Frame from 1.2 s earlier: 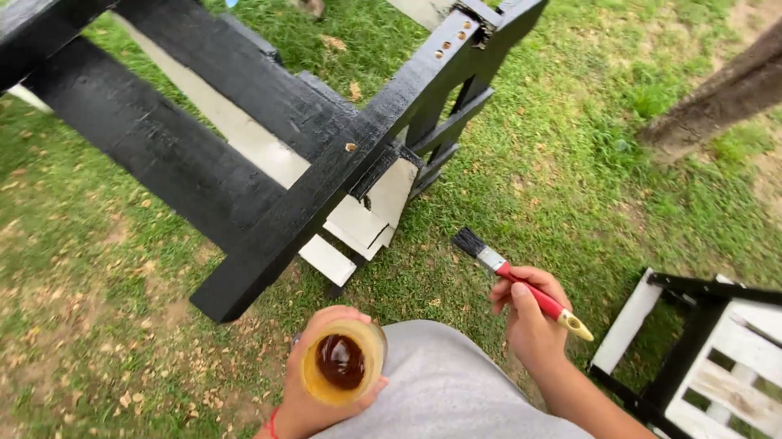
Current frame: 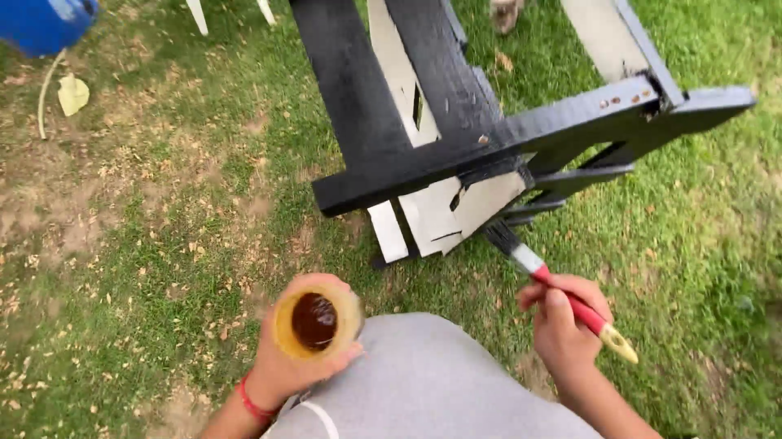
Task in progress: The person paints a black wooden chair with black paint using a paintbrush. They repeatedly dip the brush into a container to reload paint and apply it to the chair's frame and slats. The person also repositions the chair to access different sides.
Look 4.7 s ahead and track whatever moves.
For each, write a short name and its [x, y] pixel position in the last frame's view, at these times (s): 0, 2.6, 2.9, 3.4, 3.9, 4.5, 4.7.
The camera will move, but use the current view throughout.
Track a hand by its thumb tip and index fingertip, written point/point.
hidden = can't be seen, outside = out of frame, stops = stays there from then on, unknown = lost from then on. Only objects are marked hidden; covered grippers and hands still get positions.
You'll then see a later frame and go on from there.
red-handled paintbrush: [552, 283] outside outside outside outside outside outside
yellowish jar of varnish: [318, 321] outside outside outside outside outside outside
left hand: [356, 343]/[333, 283] outside outside outside outside outside outside
right hand: [552, 283]/[543, 283] outside outside outside outside outside outside

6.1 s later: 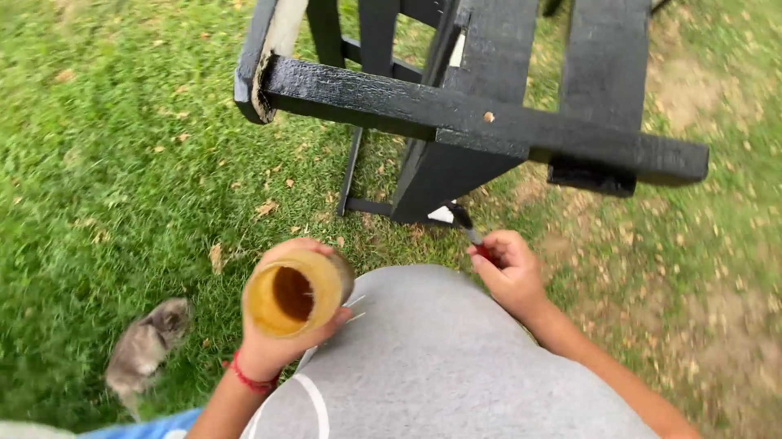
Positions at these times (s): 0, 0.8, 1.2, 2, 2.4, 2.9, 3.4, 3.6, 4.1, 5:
red-handled paintbrush: [474, 237] [402, 249] [365, 237] [397, 190] [385, 162] [351, 168] [325, 165] [364, 170] [373, 199] [405, 188]
yellowish jar of varnish: [297, 290] [176, 275] [138, 276] [121, 275] [111, 286] [108, 305] [98, 317] [96, 313] [98, 315] [99, 322]
left hand: [345, 313]/[313, 249] [227, 304]/[199, 234] [189, 303]/[166, 234] [170, 304]/[152, 236] [166, 313]/[142, 246] [162, 329]/[134, 260] [154, 338]/[124, 272] [157, 333]/[126, 269] [158, 333]/[126, 270] [157, 342]/[127, 277]
right hand: [475, 258]/[483, 245] [407, 270]/[415, 256] [370, 255]/[365, 253] [389, 206]/[374, 208] [386, 178]/[365, 185] [351, 185]/[335, 194] [328, 183]/[314, 196] [356, 179]/[347, 183] [374, 198]/[358, 204] [401, 190]/[385, 194]

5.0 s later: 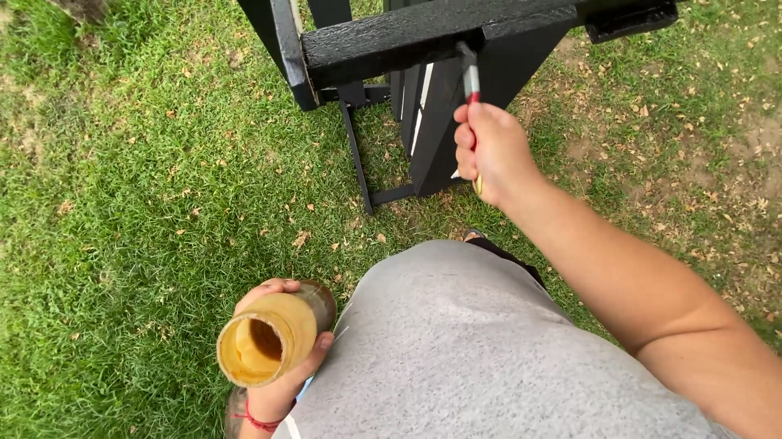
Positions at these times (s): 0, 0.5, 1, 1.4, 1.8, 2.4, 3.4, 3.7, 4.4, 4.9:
red-handled paintbrush: [473, 102] [372, 128] [399, 141] [431, 86] [475, 178] [497, 172] [458, 199] [455, 192] [491, 162] [675, 144]
yellowish jar of varnish: [274, 334] [282, 347] [278, 345] [279, 345] [277, 338] [294, 321] [297, 314] [376, 272] [596, 224] [780, 173]
left hand: [328, 333]/[276, 286] [333, 346]/[280, 300] [332, 346]/[277, 299] [330, 347]/[278, 299] [329, 339]/[277, 295] [343, 328]/[300, 278] [345, 323]/[305, 270] [413, 294]/[378, 229] [584, 270]/[588, 149] [550, 216]/[544, 190]
right hand: [468, 108]/[455, 119] [375, 143]/[376, 159] [396, 137]/[389, 156] [432, 92]/[426, 112] [477, 174]/[463, 191] [498, 187]/[491, 190] [458, 226]/[441, 206] [456, 210]/[442, 205] [589, 161]/[567, 171] [753, 136]/[727, 147]

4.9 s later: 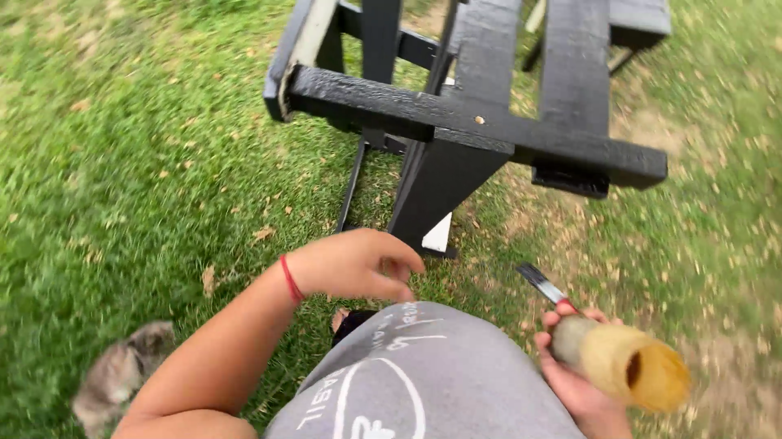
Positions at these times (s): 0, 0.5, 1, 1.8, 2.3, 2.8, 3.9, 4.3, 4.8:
red-handled paintbrush: [556, 295] [640, 298] [604, 302] hidden hidden [568, 329] [578, 272] [661, 321] outside
yellowish jar of varnish: [621, 361] [708, 348] [638, 347] hidden hidden [622, 380] [599, 324] [693, 380] outside
large black slatted wooden chair: [446, 104] [446, 104] [446, 104] [446, 104] [406, 56] [410, 66] [471, 64] [528, 77] [585, 103]
left hand: [405, 297]/[420, 275] [315, 165]/[317, 156] [331, 55]/[323, 57] [310, 14]/[327, 16] [323, 12]/[342, 8] [317, 2]/outside outside outside outside
right hand: [613, 319]/[591, 318] [676, 310]/[672, 311] [638, 337]/[629, 321] unknown

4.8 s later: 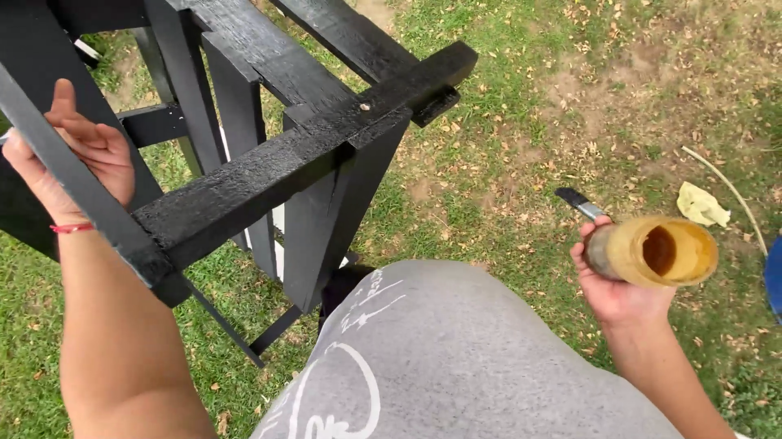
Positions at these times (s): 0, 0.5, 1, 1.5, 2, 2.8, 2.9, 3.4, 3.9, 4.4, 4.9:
red-handled paintbrush: [591, 211] [616, 138] [690, 81] outside outside outside outside outside outside outside outside
yellowish jar of varnish: [649, 252] [659, 167] [743, 102] outside outside outside outside outside outside outside outside
large black slatted wooden chair: [226, 152] [243, 106] [293, 63] [344, 31] [379, 35] [393, 57] [395, 55] [355, 149] stops
left hand: [23, 135]/[59, 84] outside outside outside outside outside outside outside outside outside outside
right hand: [655, 220]/[617, 224] [674, 148]/[642, 140] [764, 74]/[714, 81] outside outside outside outside outside outside outside outside

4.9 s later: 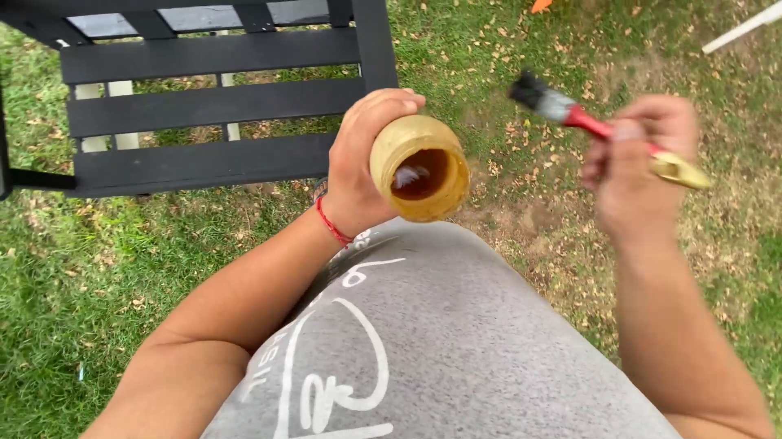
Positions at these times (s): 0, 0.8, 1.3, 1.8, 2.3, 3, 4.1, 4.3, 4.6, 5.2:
red-handled paintbrush: [599, 127] [476, 134] [365, 79] [313, 11] [367, 22] [392, 40] [408, 66] [430, 63] [420, 63] [446, 73]
yellowish jar of varnish: [418, 166] [417, 190] [344, 157] [279, 80] [327, 88] [350, 102] [365, 125] [386, 112] [378, 116] [400, 118]
left hand: [443, 174]/[413, 113] [438, 217]/[422, 159] [370, 183]/[358, 125] [253, 144]/[249, 65] [206, 223]/[205, 204] [189, 222]/[183, 211] [181, 218]/[176, 209] stops
right hand: [628, 117]/[622, 111] [450, 245]/[475, 180] [319, 210]/[377, 135] [263, 135]/[313, 60] [307, 138]/[363, 71] [331, 142]/[386, 86] [345, 152]/[400, 106] [352, 143]/[410, 101] [363, 147]/[401, 75] [370, 153]/[428, 112]

